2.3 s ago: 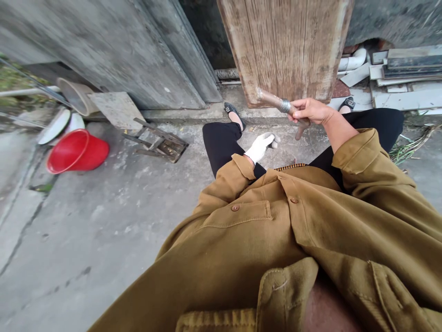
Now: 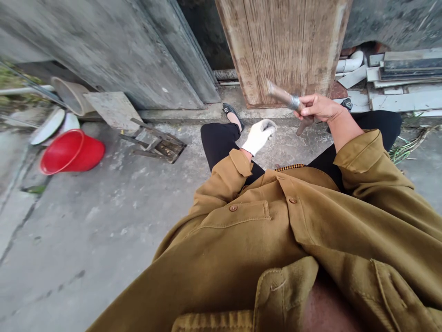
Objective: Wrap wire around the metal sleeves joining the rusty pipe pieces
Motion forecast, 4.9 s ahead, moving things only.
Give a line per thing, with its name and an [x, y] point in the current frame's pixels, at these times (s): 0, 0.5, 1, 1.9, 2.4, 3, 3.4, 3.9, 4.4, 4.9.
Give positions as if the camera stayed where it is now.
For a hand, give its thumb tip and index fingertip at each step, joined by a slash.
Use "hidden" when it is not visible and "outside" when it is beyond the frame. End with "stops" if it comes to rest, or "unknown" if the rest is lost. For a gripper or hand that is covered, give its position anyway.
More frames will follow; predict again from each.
bent brown pipe with wire coil: [298, 105] [299, 145] [294, 124] [293, 118] [287, 139] [278, 125] [282, 76] [281, 122] [290, 82] [274, 95]
straight rusty red pipe with wire coil: hidden hidden hidden hidden hidden [279, 147] [271, 130] [277, 134] [275, 129] [276, 133]
left hand: [273, 130]/[276, 129] [283, 143]/[285, 143] [279, 117]/[283, 121] unknown
right hand: [298, 116]/[297, 114] [309, 145]/[301, 145] [298, 133]/[298, 130] [296, 130]/[295, 129] [294, 137]/[288, 136] [287, 122]/[284, 125] [282, 83]/[282, 87] [288, 121]/[285, 124] [291, 91]/[293, 92] [278, 105]/[276, 108]

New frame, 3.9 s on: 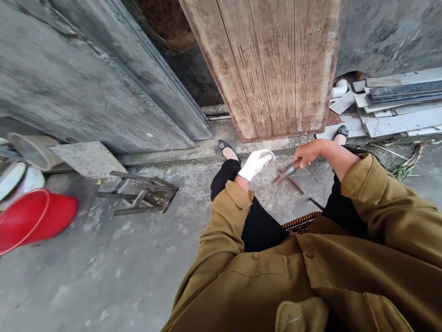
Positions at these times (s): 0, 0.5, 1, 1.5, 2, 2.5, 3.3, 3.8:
bent brown pipe with wire coil: [294, 167] [296, 124] [287, 146] [298, 170] [300, 123] [295, 178] [296, 177] [298, 123]
straight rusty red pipe with wire coil: [293, 182] [292, 179] [291, 181] [290, 186] [286, 185] [283, 180] [277, 182] [275, 188]
left hand: [275, 157]/[275, 160] [285, 170]/[283, 173] [275, 156]/[273, 162] [285, 175]/[284, 176] [285, 167]/[283, 172] [280, 160]/[277, 164] [283, 163]/[280, 167] [287, 167]/[284, 172]
right hand: [302, 167]/[298, 168] [299, 133]/[299, 132] [293, 158]/[290, 158] [306, 171]/[304, 172] [299, 132]/[298, 134] [304, 180]/[302, 180] [305, 179]/[303, 179] [299, 133]/[295, 134]

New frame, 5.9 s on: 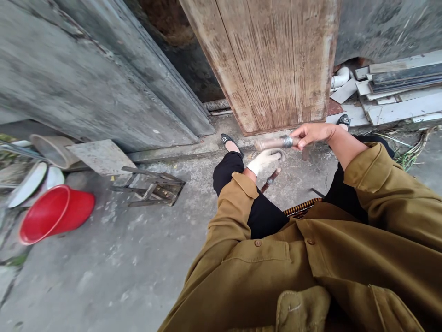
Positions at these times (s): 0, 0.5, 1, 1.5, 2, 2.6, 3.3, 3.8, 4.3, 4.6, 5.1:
bent brown pipe with wire coil: [291, 141] [302, 107] [301, 160] [294, 133] [290, 145] [283, 125] [280, 141] [281, 133] [303, 164] [288, 125] [297, 164]
straight rusty red pipe with wire coil: hidden [289, 166] [271, 166] [273, 171] [280, 165] [279, 152] [271, 156] [277, 153] [270, 176] [289, 165] [289, 176]
right hand: [299, 153]/[294, 151] [297, 115]/[299, 117] [309, 163]/[308, 160] [299, 139]/[298, 137] [297, 153]/[292, 152] [282, 127]/[280, 130] [286, 145]/[279, 148] [279, 141]/[282, 140] [309, 168]/[310, 166] [289, 131]/[290, 134] [305, 172]/[306, 168]

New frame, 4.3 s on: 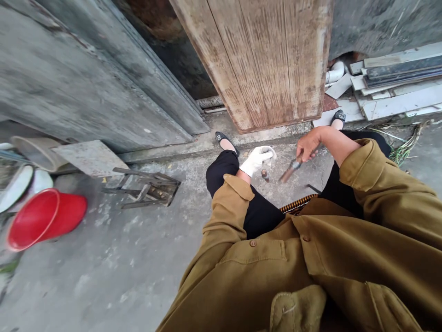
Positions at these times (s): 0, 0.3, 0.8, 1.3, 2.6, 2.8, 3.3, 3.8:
bent brown pipe with wire coil: [298, 160] [282, 121] [292, 161] [288, 122] [274, 145] [281, 120] [283, 112] [279, 123]
straight rusty red pipe with wire coil: [264, 173] [284, 162] [284, 173] [277, 161] [260, 146] [257, 144] [267, 155] [266, 165]
left hand: [277, 154]/[274, 158] [279, 152]/[279, 157] [279, 167]/[277, 166] [257, 133]/[269, 139] unknown
right hand: [304, 164]/[305, 162] [283, 127]/[284, 131] [300, 168]/[301, 165] [292, 125]/[278, 130] [275, 149]/[275, 148] [275, 124]/[278, 128] [276, 116]/[281, 120] [275, 131]/[278, 132]

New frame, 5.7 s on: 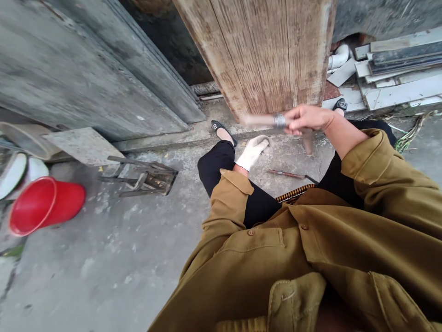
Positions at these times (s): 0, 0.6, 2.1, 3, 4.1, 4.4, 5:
bent brown pipe with wire coil: [285, 121] [289, 151] [285, 155] [289, 106] [291, 138] [284, 120] [290, 156]
straight rusty red pipe with wire coil: hidden [289, 162] hidden [283, 150] [260, 175] stops
right hand: [283, 135]/[286, 135] [292, 156]/[295, 153] [290, 162]/[293, 157] [283, 115]/[289, 119] [295, 144]/[297, 142] [281, 133]/[288, 134] [296, 162]/[298, 158]

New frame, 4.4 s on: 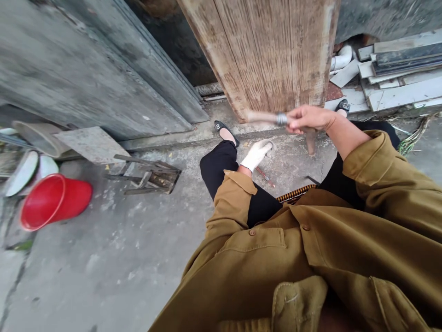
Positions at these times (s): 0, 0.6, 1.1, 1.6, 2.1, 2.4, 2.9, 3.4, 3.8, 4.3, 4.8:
bent brown pipe with wire coil: [286, 120] [292, 156] [294, 116] [286, 126] [293, 155] [289, 145] [291, 144] [294, 106] [297, 160] [291, 111] [286, 133]
straight rusty red pipe with wire coil: [263, 173] [261, 171] [270, 175] [271, 178] [272, 180] [269, 177] [275, 179] [272, 172] [279, 167] hidden hidden
left hand: [276, 145]/[274, 150] [273, 145]/[271, 150] [278, 149]/[278, 155] [274, 142]/[273, 149] [273, 144]/[271, 151] [274, 142]/[271, 149] [281, 151]/[279, 158] [283, 151]/[281, 158] [273, 142]/[272, 150] [283, 153]/[280, 159] unknown
right hand: [283, 133]/[289, 134] [297, 162]/[299, 158] [296, 123]/[299, 121] [289, 137]/[292, 137] [297, 159]/[299, 157] [292, 154]/[297, 149] [296, 148]/[298, 145] [288, 113]/[296, 118] [301, 159]/[303, 155] [289, 119]/[295, 120] [288, 144]/[290, 143]

